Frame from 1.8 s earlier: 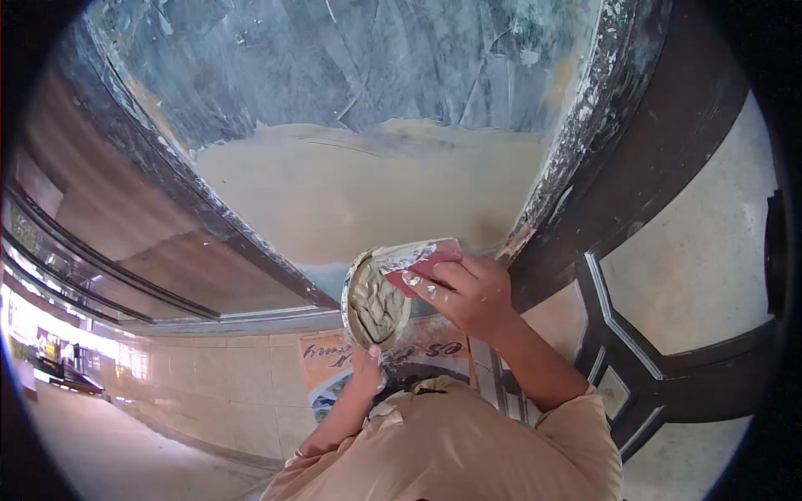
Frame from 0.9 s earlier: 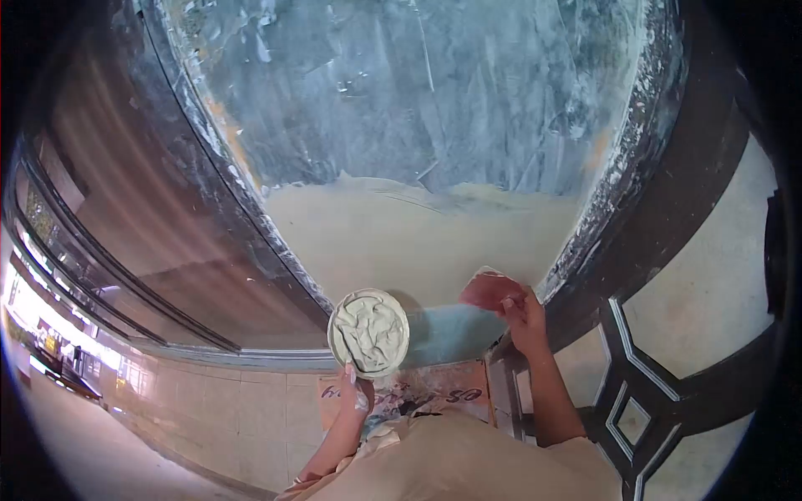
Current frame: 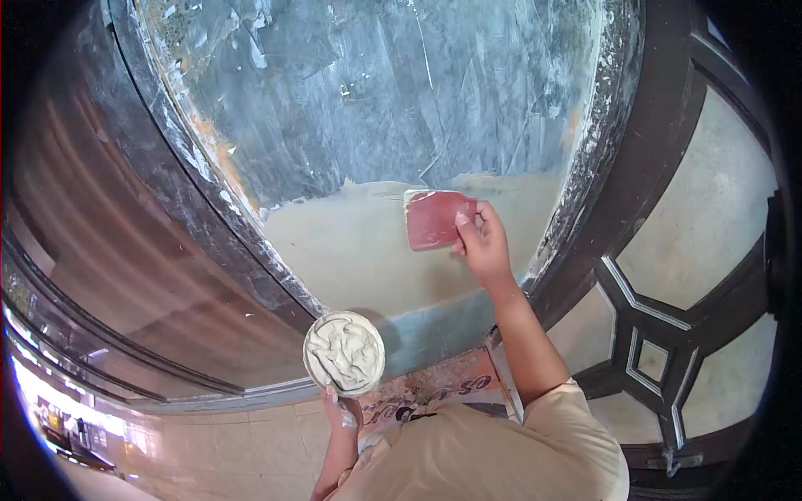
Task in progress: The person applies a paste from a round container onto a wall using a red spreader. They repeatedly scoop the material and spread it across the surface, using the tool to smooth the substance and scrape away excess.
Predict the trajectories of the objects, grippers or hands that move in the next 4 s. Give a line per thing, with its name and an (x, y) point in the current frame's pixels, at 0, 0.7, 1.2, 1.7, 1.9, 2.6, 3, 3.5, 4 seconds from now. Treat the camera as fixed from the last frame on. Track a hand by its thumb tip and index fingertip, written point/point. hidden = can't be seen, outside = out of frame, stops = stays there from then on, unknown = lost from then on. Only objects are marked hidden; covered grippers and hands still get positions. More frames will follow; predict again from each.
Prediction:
round paste container: (343, 354) (353, 352) (365, 352) (406, 338) (421, 332) (422, 331) (388, 350) (372, 378) (333, 384)
red spreader: (437, 219) (459, 213) (509, 253) (482, 313) (474, 313) (522, 311) (496, 316) (440, 291) (420, 218)
left hand: (326, 382)/(326, 366) (331, 380)/(330, 364) (340, 378)/(341, 363) (373, 365)/(381, 343) (388, 360)/(398, 335) (392, 359)/(400, 331) (349, 376)/(365, 343) (339, 392)/(362, 370) (299, 396)/(318, 372)
right hand: (460, 215)/(459, 214) (479, 212)/(478, 210) (526, 252)/(528, 242) (484, 289)/(472, 295) (476, 294)/(478, 291) (532, 292)/(528, 292) (507, 303)/(509, 298) (461, 292)/(462, 280) (439, 232)/(430, 229)

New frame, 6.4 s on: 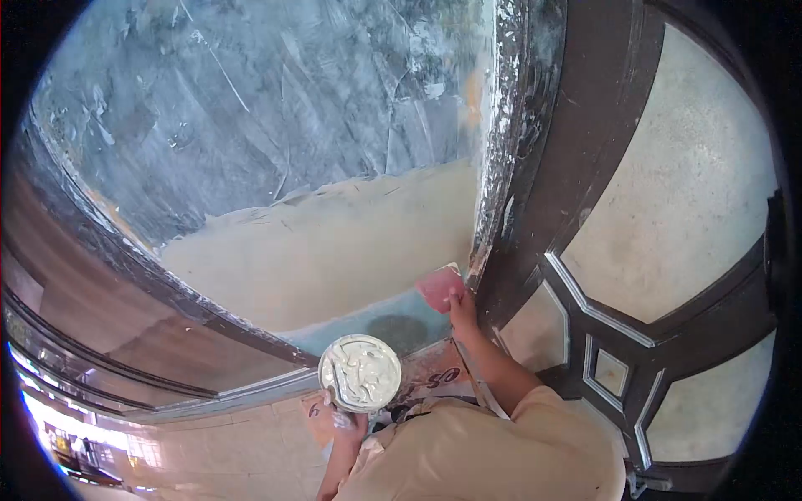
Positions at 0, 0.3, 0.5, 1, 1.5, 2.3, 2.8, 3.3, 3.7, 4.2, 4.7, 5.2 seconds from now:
round paste container: (360, 373) (373, 364) (370, 366) (371, 364) (357, 372) (261, 391) (237, 393) (251, 386) (245, 389) (244, 392) (278, 381) (299, 372)
red spreader: (441, 287) (452, 197) (448, 259) (444, 226) (434, 308) (278, 291) (217, 263) (245, 263) (189, 291) (344, 250) (433, 227) (451, 250)
left hand: (336, 391)/(346, 369) (340, 381)/(354, 361) (339, 385)/(353, 362) (341, 383)/(353, 361) (354, 400)/(347, 378) (233, 405)/(250, 384) (210, 402)/(228, 385) (224, 399)/(239, 384) (217, 395)/(236, 381) (224, 403)/(236, 383) (243, 387)/(263, 369) (262, 379)/(281, 362)
right hand: (453, 279)/(450, 280) (469, 199)/(464, 199) (460, 262)/(459, 260) (458, 233)/(455, 231) (443, 312)/(444, 307) (288, 285)/(296, 269) (220, 267)/(230, 247) (250, 264)/(268, 245) (197, 290)/(211, 266) (346, 251)/(372, 233) (441, 224)/(461, 219) (458, 248)/(468, 245)

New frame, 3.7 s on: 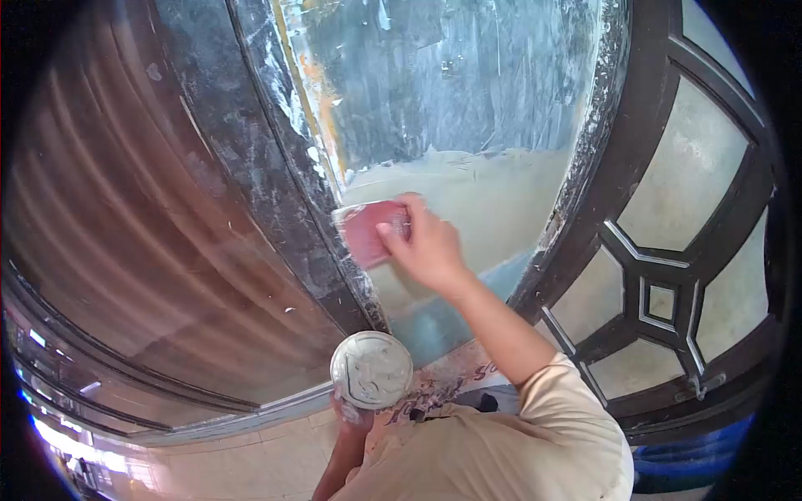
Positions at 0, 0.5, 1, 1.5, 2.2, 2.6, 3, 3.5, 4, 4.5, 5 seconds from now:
round paste container: (371, 371) (382, 369) (420, 349) (445, 333) (474, 322) (489, 314) (487, 313) (445, 342) (392, 370) (363, 373) (382, 361)
red spreader: (373, 230) (508, 203) (544, 198) (554, 215) (543, 222) (522, 253) (513, 288) (490, 260) (398, 228) (528, 214) (421, 226)
left hand: (335, 384)/(354, 365) (360, 387)/(364, 363) (383, 362)/(396, 341) (412, 346)/(422, 327) (448, 334)/(452, 320) (466, 318)/(468, 309) (469, 323)/(466, 313) (415, 361)/(420, 342) (361, 393)/(368, 366) (329, 389)/(342, 365) (347, 375)/(362, 353)
right hand: (398, 225)/(413, 202) (517, 201)/(529, 191) (553, 193)/(560, 192) (562, 212)/(563, 213) (549, 219)/(544, 223) (528, 255)/(528, 259) (522, 288)/(520, 286) (501, 253)/(498, 247) (411, 215)/(412, 196) (536, 212)/(539, 211) (444, 221)/(442, 209)

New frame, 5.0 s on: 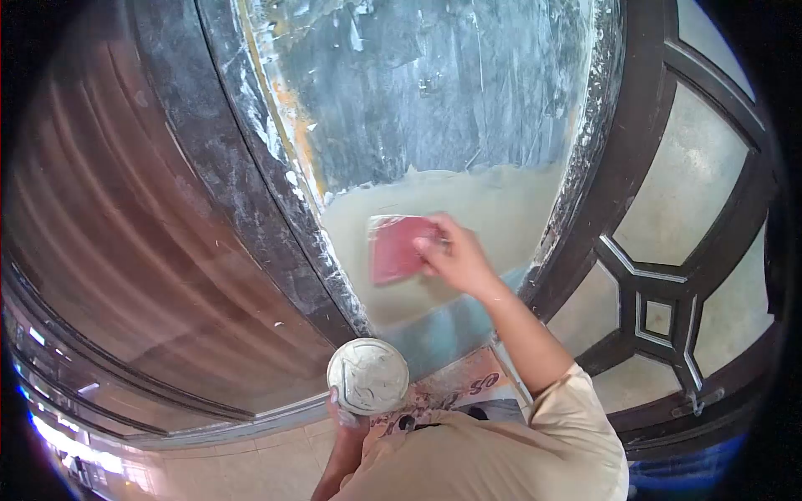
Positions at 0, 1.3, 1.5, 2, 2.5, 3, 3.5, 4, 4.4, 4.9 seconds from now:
round paste container: (367, 377) (436, 346) (439, 345) (478, 320) (465, 317) (429, 321) (407, 330) stops
red spreader: (401, 247) (525, 239) (520, 283) (527, 241) (504, 287) (496, 276) (480, 280) (467, 285) (467, 289) (468, 318)
left hand: (332, 390)/(348, 368) (401, 356)/(411, 340) (411, 356)/(415, 339) (451, 328)/(452, 316) (442, 325)/(443, 312) (400, 343)/(402, 320) (374, 354)/(379, 333) (371, 353)/(376, 331) (373, 355)/(381, 332) (373, 356)/(374, 331)
right hand: (424, 243)/(424, 230) (532, 238)/(527, 246) (529, 273)/(524, 278) (534, 240)/(530, 247) (517, 285)/(518, 280) (514, 283)/(512, 272) (491, 270)/(489, 261) (475, 271)/(472, 263) (473, 276)/(469, 267) (470, 302)/(462, 287)

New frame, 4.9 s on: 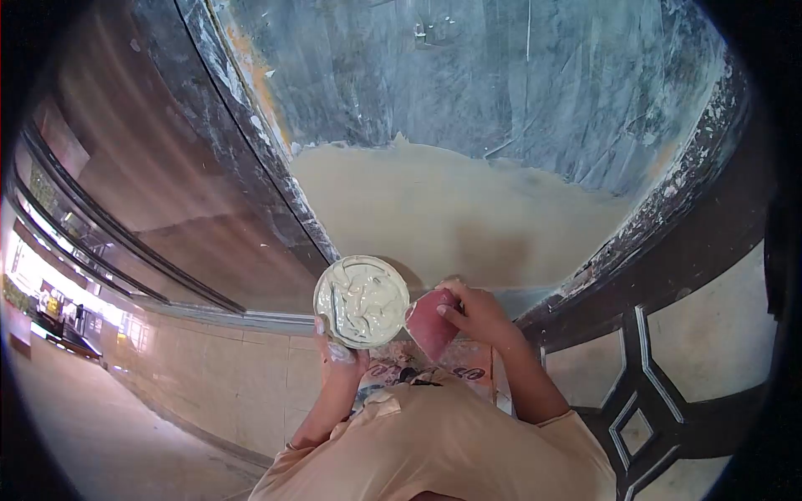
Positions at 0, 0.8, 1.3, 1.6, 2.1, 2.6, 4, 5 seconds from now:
round paste container: (361, 302) (347, 306) (330, 311) (320, 313) (294, 316) (317, 320) (303, 323) (306, 325)
red spreader: (432, 323) (410, 264) (344, 269) (327, 277) (294, 284) (328, 236) (299, 125) (303, 227)
left hand: (314, 315)/(336, 291) (305, 324)/(319, 301) (293, 337)/(304, 311) (286, 343)/(296, 312) (262, 339)/(278, 312) (282, 336)/(295, 317) (264, 330)/(286, 316) (297, 350)/(281, 329)
right hand: (443, 308)/(445, 288) (424, 292)/(413, 282) (361, 304)/(344, 297) (342, 306)/(322, 298) (316, 310)/(295, 300) (330, 225)/(358, 200) (298, 124)/(324, 90) (319, 220)/(313, 195)

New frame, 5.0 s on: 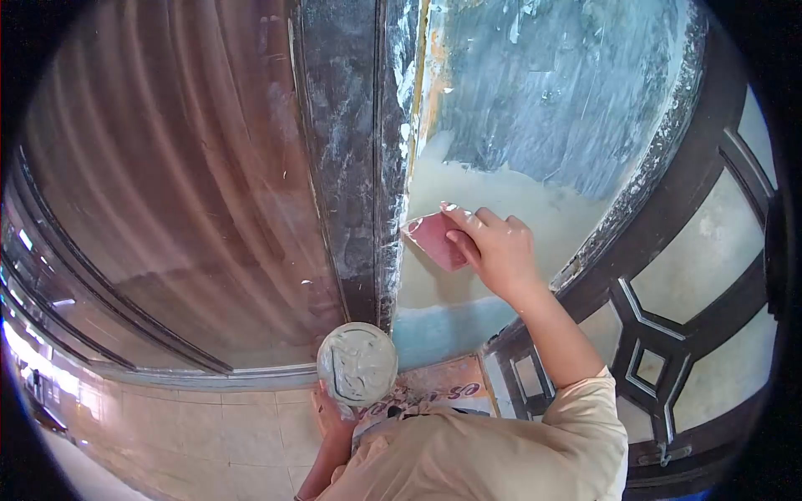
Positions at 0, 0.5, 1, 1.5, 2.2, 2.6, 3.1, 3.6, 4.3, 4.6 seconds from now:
round paste container: (357, 363) (360, 364) (364, 353) (412, 349) (444, 345) (467, 338) (478, 337) (472, 349) (498, 339) (494, 343)
red spreader: (437, 239) (484, 188) (441, 335) (454, 349) (509, 320) (531, 310) (549, 284) (590, 233) (601, 210) (544, 288)
left hand: (353, 391)/(328, 375) (367, 390)/(335, 361) (329, 373)/(335, 353) (385, 367)/(383, 345) (412, 367)/(412, 342) (436, 358)/(445, 329) (446, 355)/(464, 324) (440, 363)/(455, 331) (471, 346)/(485, 320) (467, 348)/(480, 323)
right hand: (456, 231)/(454, 207) (500, 189)/(508, 156) (449, 320)/(446, 304) (458, 325)/(461, 309) (518, 310)/(511, 293) (545, 303)/(543, 293) (562, 280)/(559, 278) (601, 234)/(592, 233) (610, 222)/(603, 220) (554, 284)/(548, 286)

